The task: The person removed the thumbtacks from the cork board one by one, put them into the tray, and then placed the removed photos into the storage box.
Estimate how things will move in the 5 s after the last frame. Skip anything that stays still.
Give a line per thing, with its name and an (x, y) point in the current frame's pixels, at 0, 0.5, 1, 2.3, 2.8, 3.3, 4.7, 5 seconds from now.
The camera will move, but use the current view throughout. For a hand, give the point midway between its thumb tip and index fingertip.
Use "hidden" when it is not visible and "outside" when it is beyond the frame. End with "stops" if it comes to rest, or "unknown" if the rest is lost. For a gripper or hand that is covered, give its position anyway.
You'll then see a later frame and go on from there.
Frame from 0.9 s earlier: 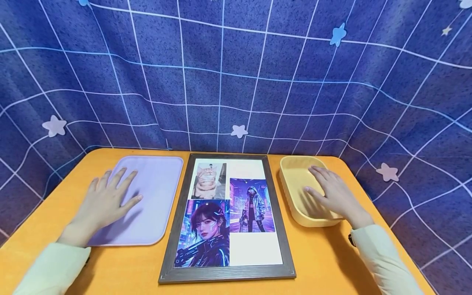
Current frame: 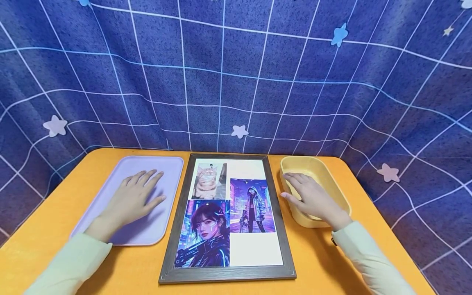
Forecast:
left hand: (158, 185) (173, 185) (188, 187) (219, 190) (230, 188) (239, 184) (242, 182) (243, 181)
right hand: (278, 185) (267, 191) (258, 200) (252, 215) stops

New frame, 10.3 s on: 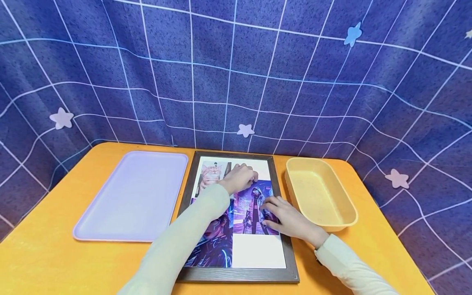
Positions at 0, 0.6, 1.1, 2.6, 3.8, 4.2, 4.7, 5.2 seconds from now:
small metal thumbtack: (251, 180) (252, 180) (251, 178) (213, 173) (173, 174) (168, 176) stops
left hand: (249, 182) (249, 181) (248, 181) (210, 176) (171, 174) (167, 175) stops

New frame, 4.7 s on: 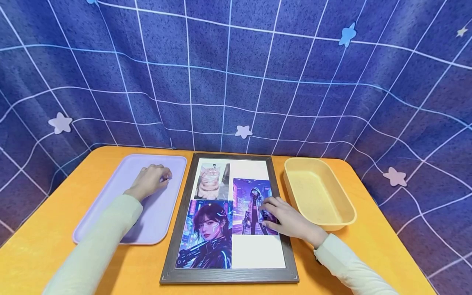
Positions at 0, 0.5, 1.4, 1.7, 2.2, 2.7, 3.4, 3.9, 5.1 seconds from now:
left hand: (163, 179) (166, 178) (181, 172) (189, 174) (204, 179) (219, 183) (232, 180) stops

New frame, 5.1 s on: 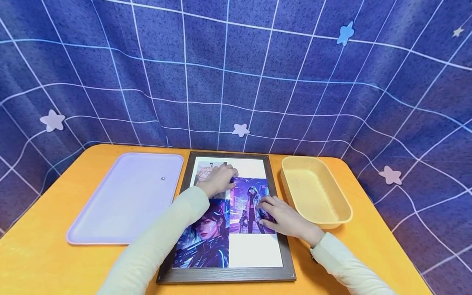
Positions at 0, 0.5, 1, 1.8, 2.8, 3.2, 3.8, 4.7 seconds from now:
purple photo of hooded figure: (251, 205) (251, 204) (251, 204) (251, 204) (252, 203) (252, 202) (253, 201) (254, 193)
left hand: (232, 181) (232, 181) (232, 180) (232, 178) (232, 174) (233, 173) (235, 169) (237, 161)
right hand: (253, 215) (254, 213) (262, 202) (290, 187) (331, 182) (336, 185) stops

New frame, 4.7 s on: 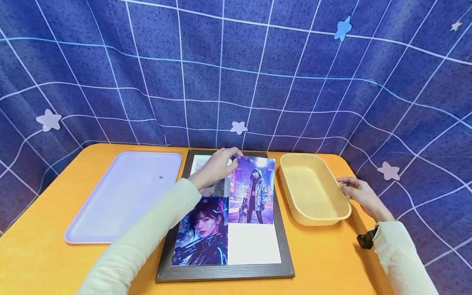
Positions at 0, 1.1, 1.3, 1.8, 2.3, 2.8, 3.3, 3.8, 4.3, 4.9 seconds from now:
purple photo of hooded figure: (251, 191) (262, 169) (267, 166) (283, 167) (295, 170) (304, 176) (302, 183) (303, 190) (309, 193) (309, 194)
left hand: (235, 159) (240, 139) (244, 136) (258, 137) (269, 141) (277, 146) (280, 151) (283, 158) (284, 162) (283, 166)

